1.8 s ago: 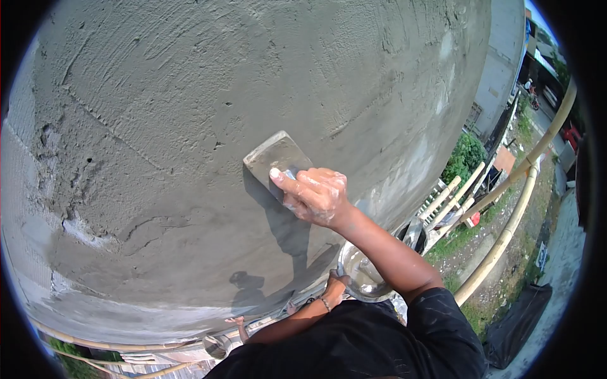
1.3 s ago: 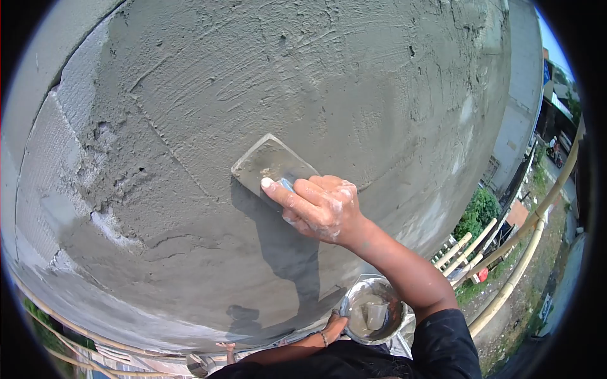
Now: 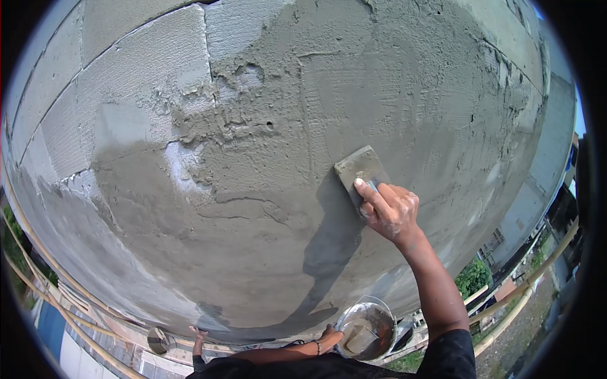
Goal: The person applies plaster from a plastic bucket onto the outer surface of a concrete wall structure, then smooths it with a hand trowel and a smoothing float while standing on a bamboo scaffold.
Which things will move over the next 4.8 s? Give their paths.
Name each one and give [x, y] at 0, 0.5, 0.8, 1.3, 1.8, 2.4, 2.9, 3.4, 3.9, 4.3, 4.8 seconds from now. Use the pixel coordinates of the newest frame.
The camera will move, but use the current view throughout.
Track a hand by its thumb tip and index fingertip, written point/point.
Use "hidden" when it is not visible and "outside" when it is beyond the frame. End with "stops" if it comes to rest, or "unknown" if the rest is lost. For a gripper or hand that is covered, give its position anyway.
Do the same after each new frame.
rectangular plastering float with blue handle: [366, 182] [317, 202] [377, 102] [400, 138] [287, 254] [272, 229] [274, 241] [266, 235] [338, 242] [382, 228] [422, 189]
plastic plaster bucket with wire handle: [365, 332] [368, 332] [370, 333] [369, 332] [370, 332] [365, 332] [359, 332] stops
right hand: [371, 187]/[359, 175] [333, 211]/[314, 196] [380, 113]/[370, 91] [402, 145]/[398, 128] [296, 260]/[275, 253] [285, 236]/[261, 227] [283, 250]/[263, 240] [281, 246]/[258, 237] [346, 250]/[345, 240] [385, 230]/[394, 219] [425, 194]/[431, 184]

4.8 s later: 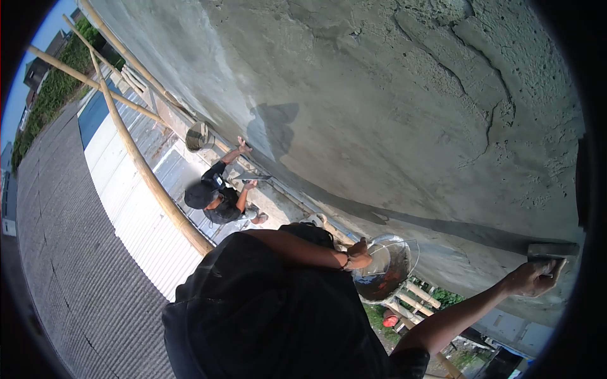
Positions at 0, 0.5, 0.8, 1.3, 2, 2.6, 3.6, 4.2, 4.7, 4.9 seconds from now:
rectangular plastering float with blue handle: [552, 252] [549, 263] [503, 231] [390, 296] [400, 293] [396, 297] [434, 285] [469, 263] [465, 261] [461, 249]
plastic plaster bucket with wire handle: [381, 268] [385, 271] [386, 274] [393, 287] [390, 285] [388, 286] [386, 271] [366, 260] stops
left hand: [366, 256]/[362, 244] [371, 259]/[368, 248] [371, 260]/[368, 245] [380, 274]/[380, 252] [377, 272]/[377, 254] [373, 273]/[372, 259] [372, 262]/[374, 249] [361, 247]/[359, 235] stops
right hand: [550, 261]/[557, 259] [547, 269]/[554, 265] [497, 240]/[507, 231] [397, 301]/[401, 294] [406, 293]/[407, 285] [402, 296]/[400, 290] [437, 293]/[441, 286] [467, 265]/[470, 271] [466, 265]/[468, 271] [462, 259]/[470, 266]

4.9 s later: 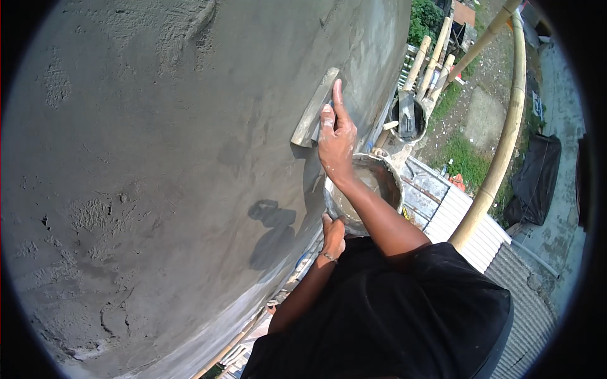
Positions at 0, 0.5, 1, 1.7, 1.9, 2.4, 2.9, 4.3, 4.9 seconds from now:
rectangular plastering float with blue handle: [316, 107] [307, 127] [308, 141] [345, 77] [335, 96] [346, 71] [398, 168] hidden [362, 211]
plastic plaster bucket with wire handle: [364, 194] [366, 195] [366, 191] [367, 193] [370, 192] [370, 190] [380, 191] [368, 189] [353, 205]
left hand: [344, 218]/[338, 211] [344, 222]/[336, 212] [345, 215]/[337, 207] [349, 219]/[341, 210] [351, 213]/[343, 205] [353, 213]/[344, 204] [359, 213]/[349, 203] [355, 205]/[344, 202] [340, 231]/[325, 222]
right hand: [332, 100]/[343, 75] [324, 114]/[335, 88] [325, 123]/[334, 96] [353, 84]/[360, 62] [346, 92]/[353, 69] [354, 79]/[360, 57] [394, 160]/[382, 148] [374, 211]/[365, 203] [343, 202]/[346, 193]

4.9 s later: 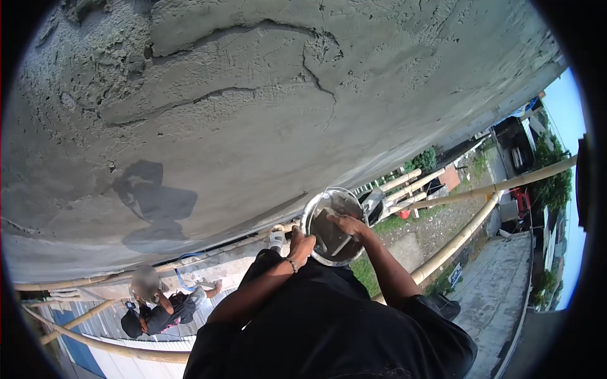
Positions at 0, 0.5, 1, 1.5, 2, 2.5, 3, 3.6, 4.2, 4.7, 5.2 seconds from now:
rectangular plastering float with blue handle: [335, 236] [339, 229] [333, 225] [345, 226] [343, 229] [356, 217] [392, 202] [388, 226] [374, 230] [368, 227] [359, 228]
plastic plaster bucket with wire handle: [334, 226] [335, 231] [337, 228] [343, 229] [350, 230] [366, 224] [401, 208] [395, 231] [377, 233] [369, 230] [359, 231]
left hand: [313, 239]/[295, 228] [311, 242]/[297, 232] [315, 240]/[302, 232] [319, 238]/[305, 227] [330, 236]/[317, 221] [355, 223]/[342, 208] [235, 267]/[232, 273] [223, 336]/[215, 335] [228, 347]/[201, 353] [240, 326]/[222, 325] [242, 331]/[230, 331]
right hand: [329, 219]/[328, 217] [343, 216]/[333, 220] [339, 213]/[332, 215] [345, 221]/[348, 216] [351, 207]/[362, 188] [394, 193]/[399, 193] [433, 190]/[436, 188] [418, 216]/[422, 216] [400, 220]/[396, 227] [388, 218]/[386, 229] [371, 222]/[370, 227]

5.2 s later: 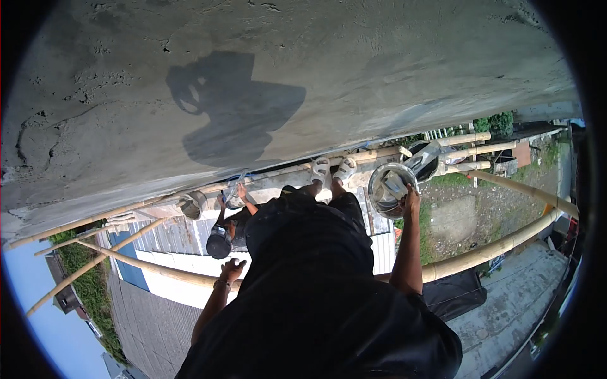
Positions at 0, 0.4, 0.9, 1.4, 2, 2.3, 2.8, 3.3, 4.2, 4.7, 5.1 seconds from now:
rectangular plastering float with blue handle: [394, 186] [391, 186] [390, 184] [393, 188] [394, 195] [399, 201] [398, 207] [404, 209] [429, 210] [407, 198] [415, 209]
plastic plaster bucket with wire handle: [393, 189] [390, 191] [390, 189] [393, 193] [396, 199] [398, 204] [396, 209] [403, 212] [422, 201] [407, 205] [414, 197]
left hand: [246, 263]/[238, 261] [244, 253]/[239, 252] [242, 264]/[229, 260] [244, 272]/[227, 268] [267, 188]/[272, 198] [270, 200]/[277, 202] [251, 209]/[258, 214] [314, 205]/[311, 192] [390, 197]/[383, 185] [375, 199]/[373, 191] [387, 200]/[382, 191]
right hand: [409, 183]/[406, 189] [408, 185]/[406, 190] [408, 181]/[405, 189] [412, 186]/[408, 191] [421, 195]/[417, 199] [425, 204]/[418, 205] [421, 212]/[414, 213] [436, 212]/[428, 214] [470, 186]/[455, 179] [403, 193]/[407, 184] [427, 204]/[433, 194]

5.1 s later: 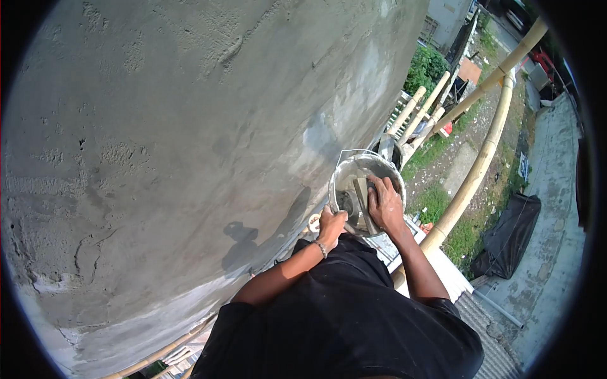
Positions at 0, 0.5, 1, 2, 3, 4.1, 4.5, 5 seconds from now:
rectangular plastering float with blue handle: [366, 203] [364, 201] [374, 203] [363, 201] [242, 202] [177, 185] [156, 188] [162, 210]
plastic plaster bucket with wire handle: [367, 194] [375, 201] [368, 199] [353, 202] [334, 209] [324, 215] stops
left hand: [345, 213]/[339, 210] [352, 218]/[344, 213] [346, 219]/[338, 213] [333, 222]/[324, 216] [319, 227]/[312, 223] [311, 231]/[304, 226] stops
right hand: [372, 192]/[371, 180] [368, 189]/[368, 183] [374, 186]/[367, 185] [362, 186]/[359, 190] [244, 207]/[247, 184] [180, 182]/[174, 172] [161, 189]/[152, 179] [173, 207]/[156, 203]

